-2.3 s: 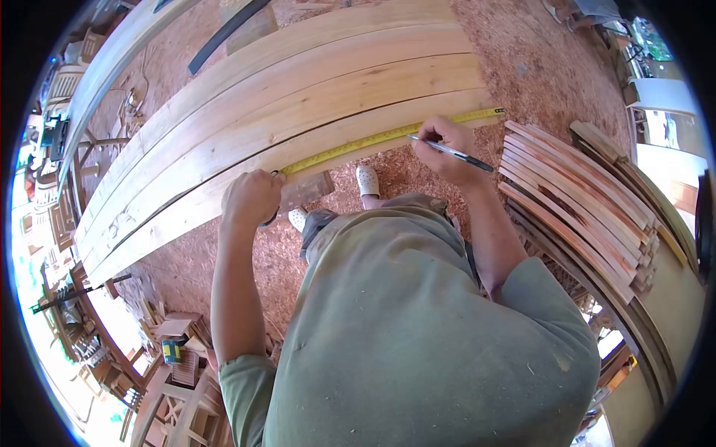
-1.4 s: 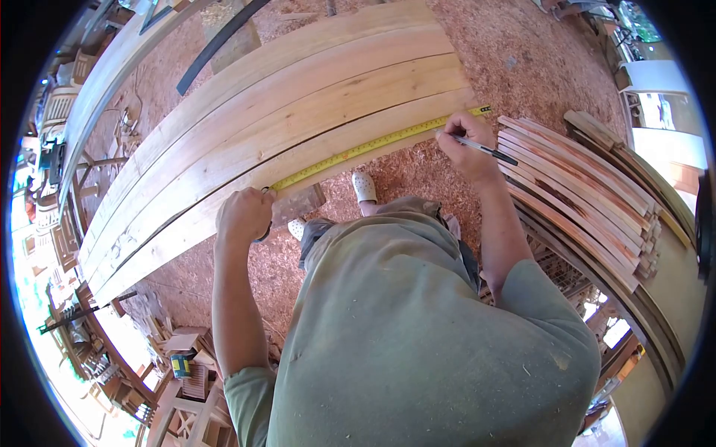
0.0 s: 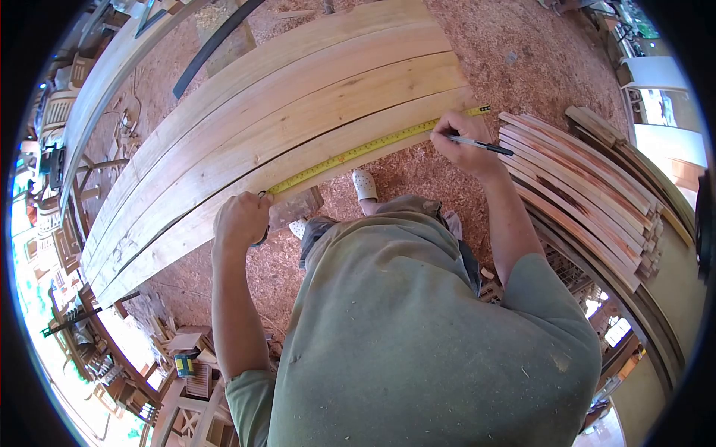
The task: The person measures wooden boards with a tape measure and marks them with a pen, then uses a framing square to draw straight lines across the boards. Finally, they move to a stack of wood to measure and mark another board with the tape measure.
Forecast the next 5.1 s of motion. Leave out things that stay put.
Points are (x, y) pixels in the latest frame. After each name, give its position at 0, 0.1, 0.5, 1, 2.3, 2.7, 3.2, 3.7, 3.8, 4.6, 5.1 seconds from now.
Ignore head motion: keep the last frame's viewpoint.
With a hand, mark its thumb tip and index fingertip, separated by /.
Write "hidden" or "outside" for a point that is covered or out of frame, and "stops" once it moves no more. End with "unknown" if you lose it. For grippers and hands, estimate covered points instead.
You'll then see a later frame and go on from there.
pen with black cap: (479, 144) (479, 144) (479, 141) (469, 144) (403, 157) (383, 185) (359, 193) (359, 196) (359, 196) (358, 195) (394, 197)
right hand: (437, 134)/(444, 134) (438, 135)/(444, 134) (437, 135)/(445, 135) (429, 135)/(436, 136) (357, 153)/(368, 153) (344, 175)/(353, 171) (324, 188)/(332, 181) (325, 187)/(332, 181) (325, 187)/(332, 182) (323, 188)/(332, 180) (343, 186)/(348, 183)

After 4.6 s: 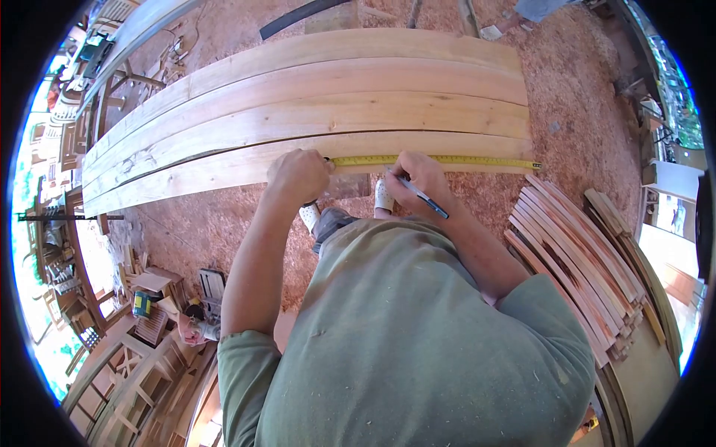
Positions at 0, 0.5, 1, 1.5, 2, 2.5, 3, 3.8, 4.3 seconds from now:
yellow and black tape measure: (323, 168) (324, 167) (314, 174) (342, 225) (345, 220) (422, 218) (428, 227) (408, 219) (411, 218)
pen with black cap: (421, 196) (453, 208) (581, 198) (564, 169) (545, 158) (491, 178) (484, 180) (464, 180) (461, 173)
left hand: (327, 165)/(315, 172) (331, 163)/(315, 175) (325, 165)/(307, 179) (358, 214)/(340, 219) (359, 208)/(348, 216) (439, 175)/(453, 193) (452, 193)/(462, 205) (424, 185)/(438, 196) (426, 184)/(439, 195)
right hand: (392, 177)/(403, 173) (413, 182)/(418, 181) (567, 173)/(558, 168) (553, 154)/(550, 144) (531, 149)/(515, 158) (497, 189)/(471, 260) (496, 188)/(485, 259) (474, 182)/(460, 247) (470, 176)/(460, 241)

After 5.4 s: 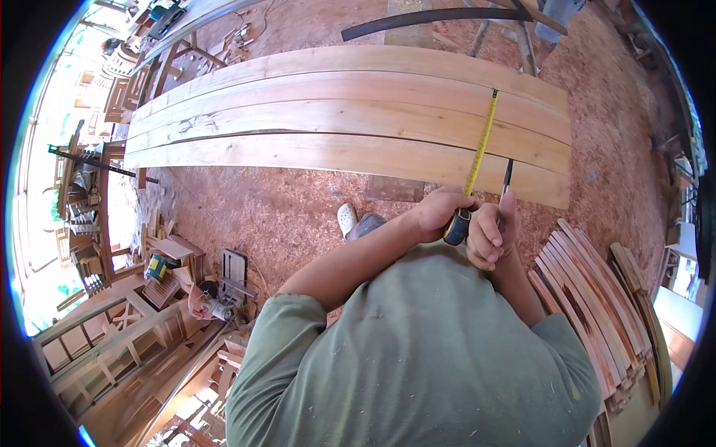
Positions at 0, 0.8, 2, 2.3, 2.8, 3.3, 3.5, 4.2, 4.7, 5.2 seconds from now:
yellow and black tape measure: (458, 226) (455, 227) (383, 210) (349, 202) (347, 204) (272, 121) (251, 114) (251, 106) stops
pen with black cap: (506, 186) (500, 187) (436, 177) (407, 175) (403, 196) (521, 193) (465, 164) (396, 140) (398, 138) (469, 181)
black framing square: (443, 15) (443, 15) (443, 15) (443, 15) (443, 15) (443, 15) (443, 15) (445, 5) (463, 5) (464, 44)
left hand: (473, 197)/(480, 205) (470, 199)/(476, 206) (414, 180)/(425, 202) (387, 172)/(398, 200) (390, 180)/(396, 215) (288, 92)/(275, 109) (264, 92)/(253, 107) (361, 38)/(353, 32) (381, 30)/(378, 24) (325, 74)/(322, 64)
right hand: (513, 189)/(501, 244) (508, 190)/(498, 245) (443, 180)/(415, 231) (414, 182)/(372, 230) (411, 200)/(360, 235) (518, 150)/(501, 148) (463, 124)/(462, 127) (403, 127)/(413, 121) (406, 127)/(418, 115) (476, 165)/(468, 156)

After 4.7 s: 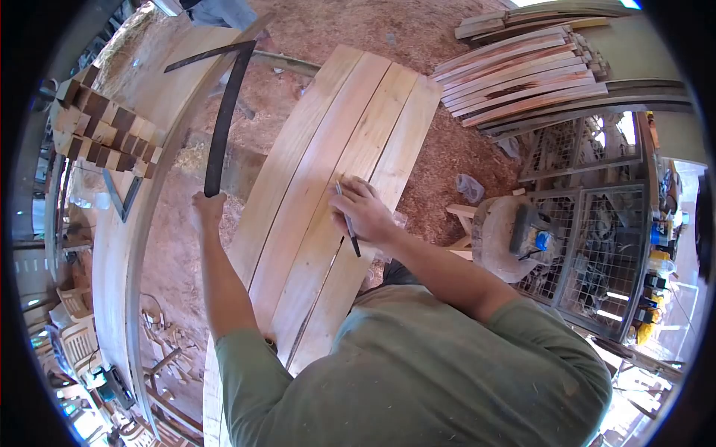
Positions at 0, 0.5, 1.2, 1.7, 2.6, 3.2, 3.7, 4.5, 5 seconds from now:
pen with black cap: (349, 223) (406, 174) (440, 142) (415, 172) (418, 163) (415, 162) (411, 161) (381, 140) (379, 138)
black framing square: (227, 107) (286, 128) (412, 243) (385, 259) (389, 245) (390, 243) (391, 241) (387, 250) (387, 251)
left hand: (221, 198)/(210, 197) (256, 268)/(244, 268) (373, 352)/(361, 354) (324, 375)/(313, 354) (315, 360)/(312, 350) (313, 362)/(322, 353) (314, 363)/(320, 352) stops
right hand: (340, 213)/(334, 198) (396, 163)/(383, 166) (428, 159)/(426, 165) (404, 190)/(405, 198) (408, 182)/(413, 192) (409, 182)/(415, 192) (409, 180)/(416, 190) (372, 144)/(363, 138) (372, 141)/(363, 139)

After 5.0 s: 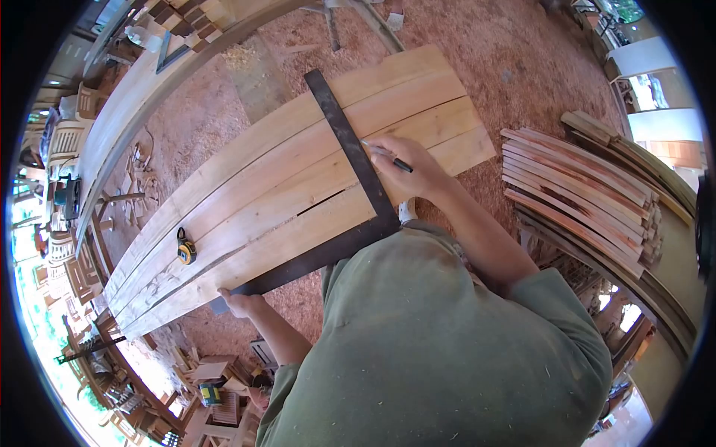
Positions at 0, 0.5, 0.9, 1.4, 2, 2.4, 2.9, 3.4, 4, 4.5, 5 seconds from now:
pen with black cap: (389, 158) (411, 188) (427, 208) (440, 220) (463, 192) (467, 187) (466, 186) (503, 169) (455, 135) (453, 131) (481, 167)
black framing square: (329, 253) (329, 252) (329, 252) (327, 252) (373, 231) (377, 227) (381, 223) (364, 228) stops
right hand: (379, 156)/(377, 147) (397, 189)/(394, 176) (411, 214)/(409, 201) (425, 226)/(423, 222) (443, 188)/(437, 197) (451, 183)/(445, 192) (448, 184)/(451, 198) (488, 162)/(482, 171) (443, 131)/(438, 122) (441, 127)/(436, 119) (472, 168)/(466, 164)

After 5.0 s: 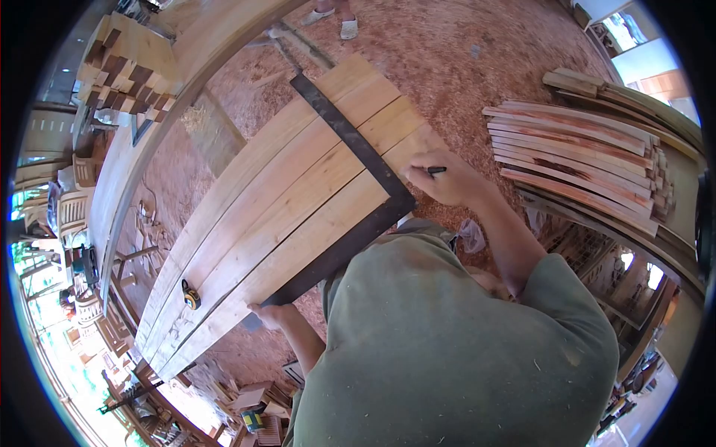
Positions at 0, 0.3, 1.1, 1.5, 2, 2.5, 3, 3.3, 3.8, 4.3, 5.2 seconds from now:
yellow and black tape measure: (191, 297) (191, 297) (191, 297) (191, 297) (191, 297) (191, 297) (191, 297) (191, 297) (183, 290) (177, 310) (186, 318)
pen with black cap: (425, 170) (423, 179) (427, 185) (393, 201) (334, 249) (266, 221) (265, 242) (272, 249) (248, 234) (252, 217) (317, 286)
black framing square: (346, 247) (345, 247) (342, 247) (327, 267) (285, 290) (234, 261) (220, 242) (235, 214) (203, 256) (211, 247) (212, 241)
right hand: (413, 174)/(409, 171) (407, 178)/(402, 170) (417, 190)/(422, 193) (390, 214)/(390, 214) (329, 258)/(335, 257) (268, 238)/(277, 242) (262, 253)/(276, 252) (271, 262)/(274, 237) (248, 249)/(245, 221) (253, 235)/(255, 208) (306, 290)/(313, 284)

